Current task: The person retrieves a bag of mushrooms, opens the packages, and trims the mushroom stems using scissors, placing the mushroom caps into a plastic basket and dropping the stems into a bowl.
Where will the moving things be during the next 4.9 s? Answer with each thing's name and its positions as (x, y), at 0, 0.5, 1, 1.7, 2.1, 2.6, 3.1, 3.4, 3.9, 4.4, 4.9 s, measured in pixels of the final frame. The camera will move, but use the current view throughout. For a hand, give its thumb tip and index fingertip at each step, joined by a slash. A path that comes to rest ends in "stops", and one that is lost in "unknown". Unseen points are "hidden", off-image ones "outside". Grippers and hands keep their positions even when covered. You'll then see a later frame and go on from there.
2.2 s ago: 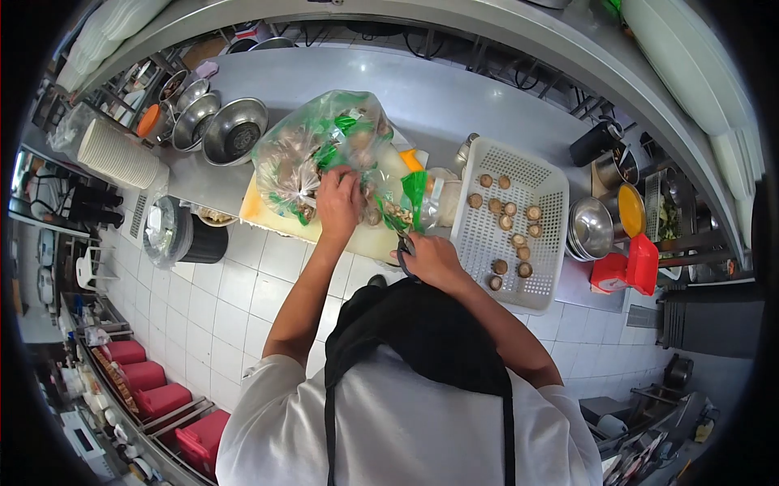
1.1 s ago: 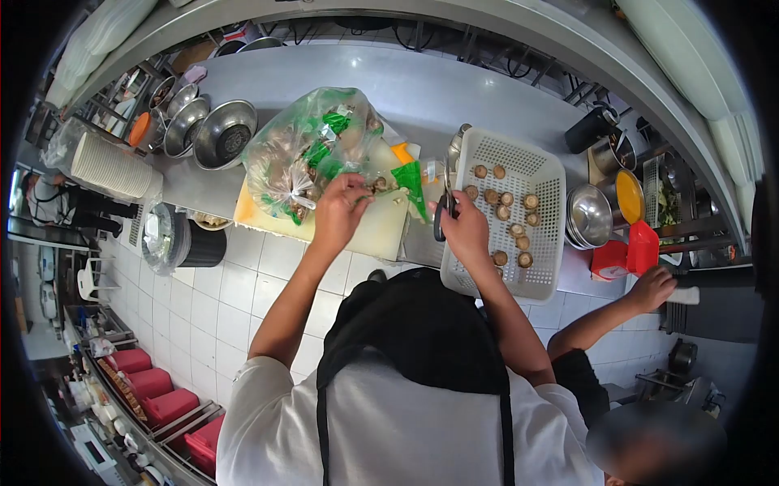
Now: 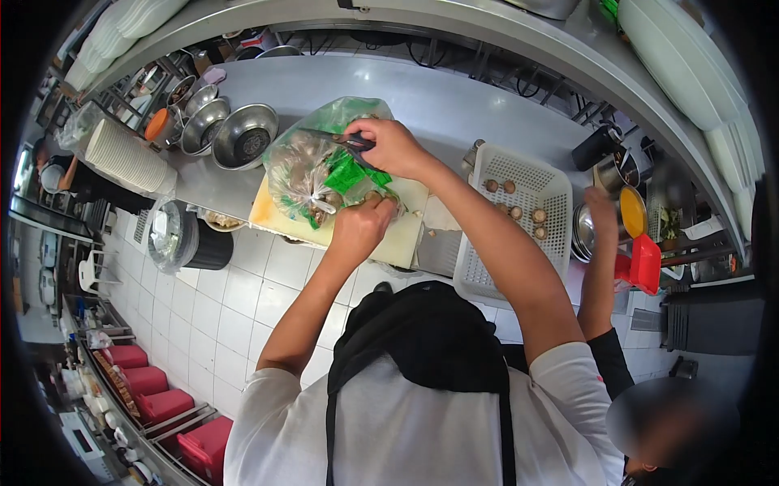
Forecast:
black-handled scissors: (344, 140) (443, 173) (482, 229) (482, 248) (488, 257) (467, 248) (615, 251) (617, 240) (638, 234) (579, 238) (461, 220)
small green and clear mushroom package: (353, 182) (326, 171) (322, 184) stops
shiny steel mixing bowl: hidden hidden hidden hidden (595, 224) (595, 224) (595, 224) (595, 224) (595, 224) (544, 210) (411, 222)
left hand: (388, 217)/(383, 208) (348, 188)/(356, 166) (414, 211)/(412, 193) (432, 238)/(431, 237) (414, 219)/(419, 211) (334, 191)/(339, 181) (313, 197)/(314, 189) (317, 212)/(318, 206) (316, 213)/(315, 204) (316, 181)/(320, 172) (350, 182)/(356, 172)
right hand: (357, 154)/(349, 134) (433, 187)/(443, 170) (470, 237)/(480, 221) (471, 260)/(483, 243) (476, 266)/(488, 249) (460, 261)/(475, 246) (604, 256)/(614, 260) (612, 252)/(620, 245) (631, 240)/(636, 239) (566, 235)/(581, 230) (454, 225)/(467, 213)

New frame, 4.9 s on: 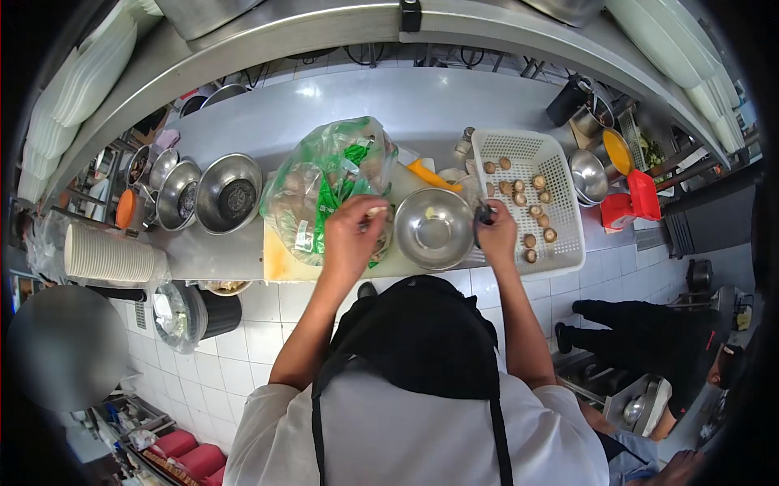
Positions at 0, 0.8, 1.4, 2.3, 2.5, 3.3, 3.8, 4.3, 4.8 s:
black-handled scissors: (482, 213) (467, 237) (454, 254) (440, 251) (443, 257) (441, 257) (445, 255) (460, 252) (464, 269)
brown mushroom: hidden hidden (360, 217) (405, 231) (404, 231) (400, 230) (400, 228) (405, 227) (501, 193)
left hand: (382, 214)/(385, 202) (363, 237)/(362, 238) (372, 224)/(372, 207) (412, 235)/(411, 226) (412, 231)/(410, 226) (410, 233)/(407, 224) (414, 239)/(408, 218) (416, 239)/(407, 218) (485, 201)/(474, 181)
right hand: (477, 219)/(486, 204) (463, 247)/(468, 228) (456, 276)/(464, 245) (453, 274)/(455, 246) (450, 272)/(451, 250) (436, 266)/(436, 269) (440, 257)/(435, 270) (461, 238)/(446, 255) (454, 252)/(446, 262)

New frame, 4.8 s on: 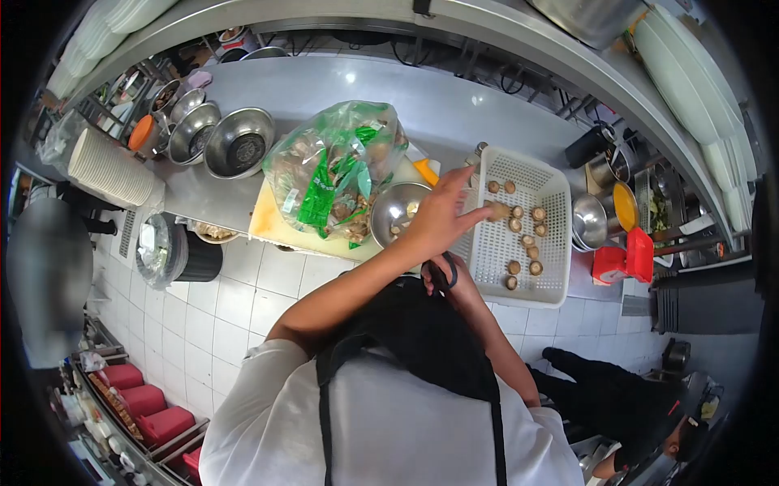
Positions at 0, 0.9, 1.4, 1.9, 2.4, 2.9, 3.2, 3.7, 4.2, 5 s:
black-handled scissors: (438, 270) (444, 257) (442, 255) (415, 245) (424, 252) (425, 254) (417, 254) (435, 259) (449, 263) (436, 250)
brown mushroom: hidden hidden (345, 190) (388, 206) (405, 212) (393, 215) (397, 217) (422, 212) hidden hidden
left hand: (474, 205)/(468, 184) (365, 206)/(361, 194) (348, 193)/(340, 186) (377, 207)/(384, 195) (401, 219)/(406, 203) (394, 221)/(396, 203) (396, 226)/(398, 207) (427, 226)/(424, 203) (399, 187)/(399, 181) (362, 207)/(363, 197)
right hand: (433, 250)/(423, 259) (438, 250)/(431, 252) (427, 258)/(430, 251) (413, 267)/(425, 241) (422, 268)/(435, 245) (414, 264)/(414, 259) (413, 263)/(412, 265) (425, 258)/(424, 267) (438, 264)/(436, 264) (428, 258)/(428, 254)

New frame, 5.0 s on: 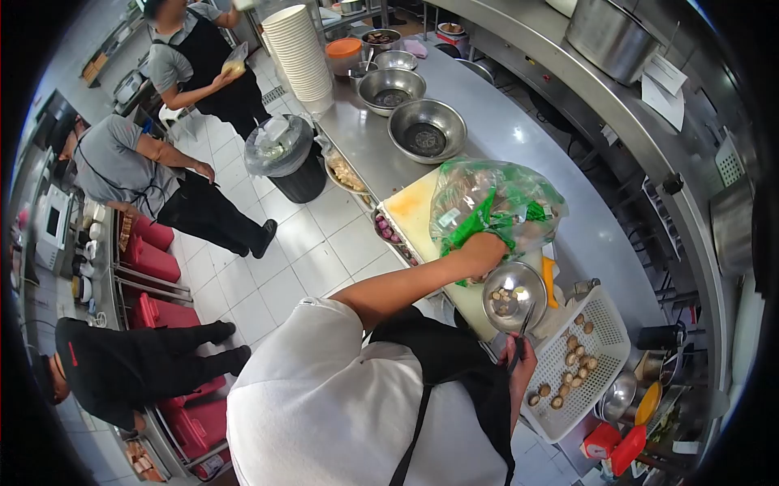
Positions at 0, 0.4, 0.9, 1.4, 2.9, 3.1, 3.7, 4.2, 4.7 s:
black-handled scissors: (520, 337) (521, 336) (520, 338) (521, 331) (518, 340) (522, 347) (528, 380) (520, 364) (518, 365)
brown mushroom: hidden hidden hidden (510, 258) (510, 295) (514, 305) hidden hidden hidden
left hand: (492, 262)/(497, 254) (495, 262)/(498, 258) (495, 257)/(497, 252) (506, 253)/(514, 247) (512, 287)/(518, 287) (521, 306)/(524, 302) (526, 273)/(530, 271) (487, 279)/(490, 273) (503, 245)/(498, 239)
right hand: (511, 338)/(511, 335) (511, 338)/(513, 333) (509, 339)/(513, 333) (505, 343)/(527, 333) (513, 340)/(503, 336) (510, 345)/(515, 338) (516, 374)/(528, 368) (506, 362)/(520, 355) (504, 362)/(520, 356)

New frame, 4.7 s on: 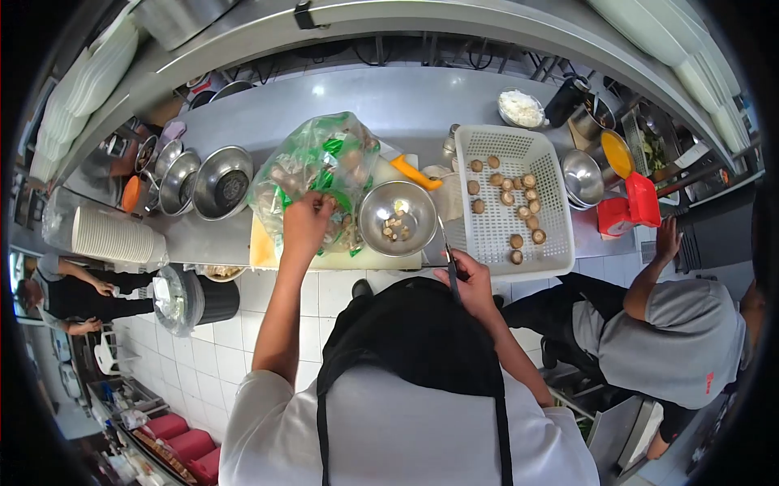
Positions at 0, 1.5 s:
black-handled scissors: (450, 262) (404, 255)
left hand: (330, 203)/(324, 202) (374, 218)/(373, 212)
right hand: (435, 274)/(444, 254) (398, 268)/(402, 255)

